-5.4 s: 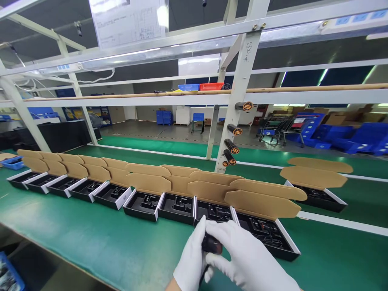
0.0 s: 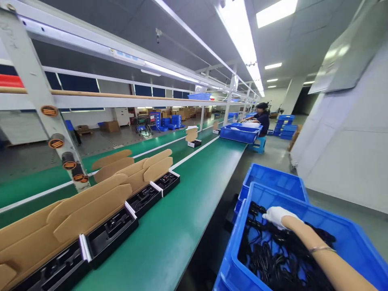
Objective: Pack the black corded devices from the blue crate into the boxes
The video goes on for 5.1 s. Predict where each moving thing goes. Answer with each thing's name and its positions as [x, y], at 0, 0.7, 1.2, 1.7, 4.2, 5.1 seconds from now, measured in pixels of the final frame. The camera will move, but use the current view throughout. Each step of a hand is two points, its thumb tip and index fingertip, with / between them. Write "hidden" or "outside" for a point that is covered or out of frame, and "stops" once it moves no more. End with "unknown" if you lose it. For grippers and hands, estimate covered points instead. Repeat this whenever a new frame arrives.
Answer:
black corded device: hidden [208, 197] [91, 275] [61, 284] [103, 251] [122, 222]
right hand: [263, 209]/[270, 221] [222, 204]/[220, 212] [97, 181]/[105, 178] [90, 191]/[92, 188] [101, 248]/[95, 251] [129, 220]/[129, 219]

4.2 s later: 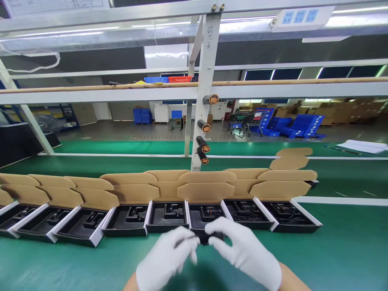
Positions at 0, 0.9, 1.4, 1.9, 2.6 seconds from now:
black corded device: [203, 238] [210, 216] stops
left hand: [194, 235]/[197, 241] [218, 231]/[212, 230] [211, 233]/[211, 227] [216, 244]/[214, 238] [208, 245]/[223, 249]
right hand: [209, 240]/[203, 236] [218, 222]/[218, 220] unknown

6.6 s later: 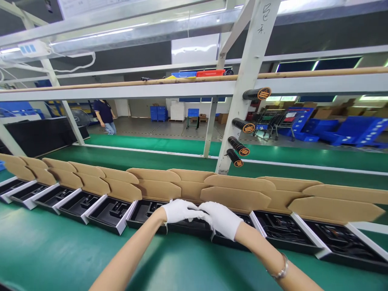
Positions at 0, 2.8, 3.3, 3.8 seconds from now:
black corded device: [195, 220] [220, 217] stops

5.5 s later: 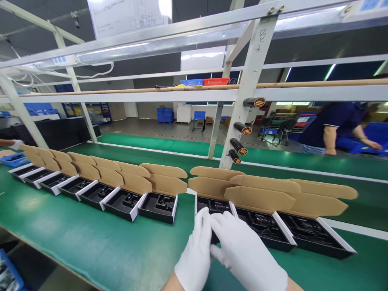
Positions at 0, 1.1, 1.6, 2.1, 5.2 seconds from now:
black corded device: [214, 234] [204, 191] [174, 221] [183, 201] [242, 219]
right hand: [214, 237]/[205, 225] [203, 196]/[203, 187] [189, 202]/[189, 202] [179, 202]/[177, 197] unknown

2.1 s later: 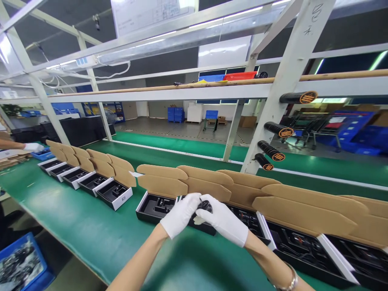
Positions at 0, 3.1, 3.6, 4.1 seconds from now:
black corded device: [203, 209] [270, 236] stops

